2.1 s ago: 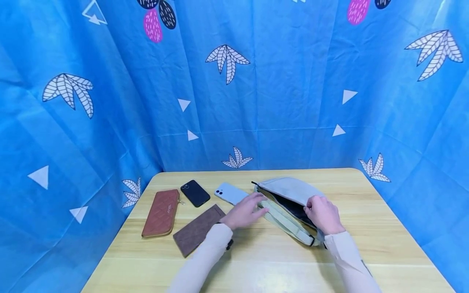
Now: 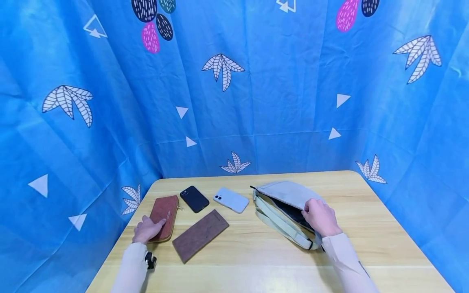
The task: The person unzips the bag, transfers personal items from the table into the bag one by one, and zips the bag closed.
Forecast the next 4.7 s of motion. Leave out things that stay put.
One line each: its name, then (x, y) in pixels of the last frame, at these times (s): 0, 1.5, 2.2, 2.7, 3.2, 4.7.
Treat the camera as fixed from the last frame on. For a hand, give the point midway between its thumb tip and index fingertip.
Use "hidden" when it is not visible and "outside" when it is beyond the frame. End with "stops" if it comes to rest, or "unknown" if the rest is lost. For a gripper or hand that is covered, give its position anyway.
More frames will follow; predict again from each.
reddish-brown zip wallet: (164, 216) hidden (161, 219) (162, 218) (162, 218) (179, 211)

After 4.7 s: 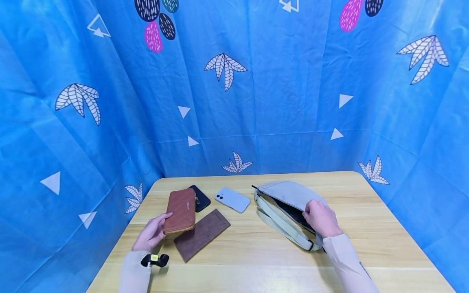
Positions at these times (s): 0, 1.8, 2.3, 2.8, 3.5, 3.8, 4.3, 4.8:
reddish-brown zip wallet: (180, 210) (217, 211) (227, 213) (244, 215) (267, 222) (271, 223) (276, 220) (278, 217)
left hand: (168, 215) (205, 215) (216, 216) (233, 217) (256, 222) (260, 223) (267, 221) (270, 219)

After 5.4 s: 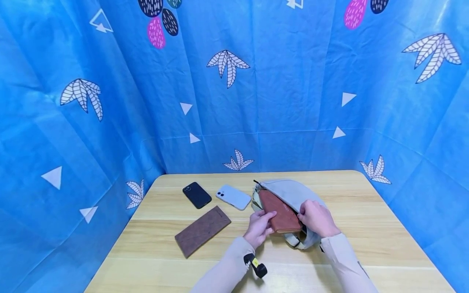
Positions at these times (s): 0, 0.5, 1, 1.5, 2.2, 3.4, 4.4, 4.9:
reddish-brown zip wallet: (280, 212) (283, 211) (281, 211) (286, 214) (289, 215) (288, 212) (286, 209) (285, 208)
left hand: (272, 212) (276, 215) (278, 215) (283, 217) (287, 218) (290, 215) stops

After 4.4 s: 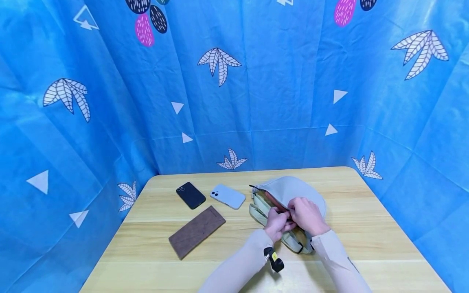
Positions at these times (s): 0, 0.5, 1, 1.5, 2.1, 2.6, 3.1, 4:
left hand: (287, 213) (284, 211) (284, 215) (289, 216) (290, 220) (290, 222) (284, 212) (222, 200)

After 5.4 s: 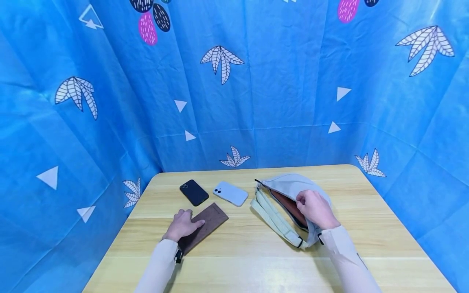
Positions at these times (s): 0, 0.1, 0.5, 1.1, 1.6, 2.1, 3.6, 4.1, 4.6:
dark brown flat wallet: (202, 227) (202, 227) (202, 228) (201, 229) (202, 231) (206, 233) (214, 225) (214, 220) (217, 218)
left hand: (194, 218) (194, 218) (195, 221) (194, 224) (195, 226) (196, 227) (203, 224) (203, 220) (206, 219)

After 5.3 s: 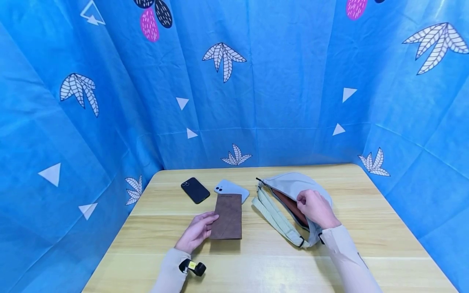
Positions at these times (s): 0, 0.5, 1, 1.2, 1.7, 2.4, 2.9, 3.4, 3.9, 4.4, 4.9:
dark brown flat wallet: (227, 216) (235, 215) (243, 215) (248, 214) (259, 214) (269, 215) (273, 215) (277, 212) (281, 211) (284, 211) (287, 211)
left hand: (214, 217) (221, 216) (230, 216) (235, 215) (246, 215) (256, 216) (260, 215) (264, 212) (269, 211) (274, 212) (278, 213)

